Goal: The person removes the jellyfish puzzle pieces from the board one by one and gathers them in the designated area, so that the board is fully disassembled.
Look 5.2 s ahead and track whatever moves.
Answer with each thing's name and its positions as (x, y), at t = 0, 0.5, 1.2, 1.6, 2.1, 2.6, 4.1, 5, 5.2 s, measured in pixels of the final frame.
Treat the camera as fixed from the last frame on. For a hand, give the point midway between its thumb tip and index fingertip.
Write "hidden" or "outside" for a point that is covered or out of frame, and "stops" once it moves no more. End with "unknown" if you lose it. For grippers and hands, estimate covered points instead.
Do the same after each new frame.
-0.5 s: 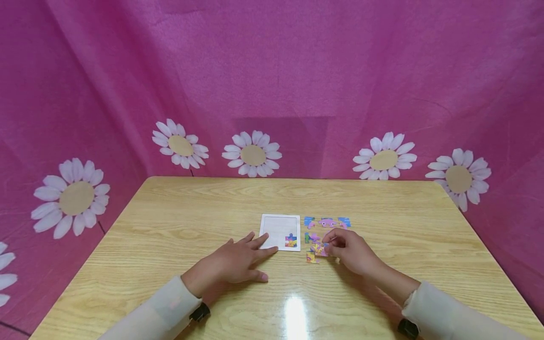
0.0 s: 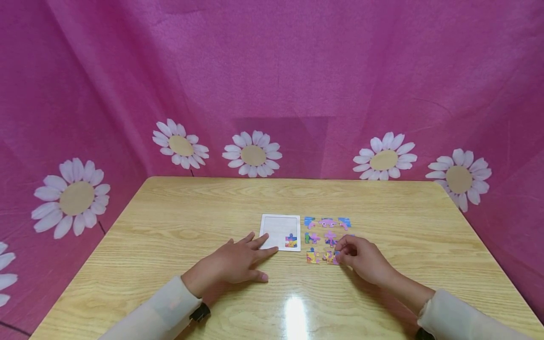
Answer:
blue, yellow and pink corner puzzle piece: (291, 241) (291, 241) (291, 241) (291, 241) (291, 241) (292, 240) (295, 239) (333, 251) (341, 254)
right hand: (337, 251) (336, 254) (335, 249) (318, 239) (299, 236) (295, 234) (297, 231) (330, 240) (338, 243)

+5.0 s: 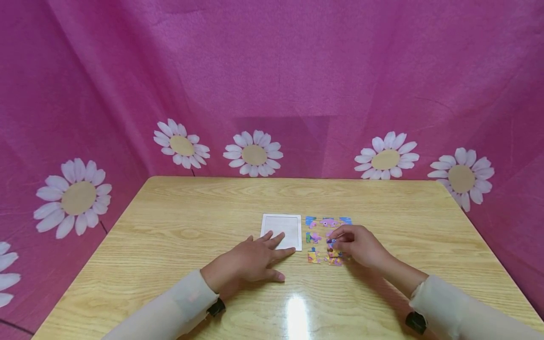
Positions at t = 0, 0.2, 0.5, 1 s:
blue, yellow and pink corner puzzle piece: (334, 250) (342, 253) (350, 255) hidden
right hand: (331, 240) (339, 243) (347, 246) unknown

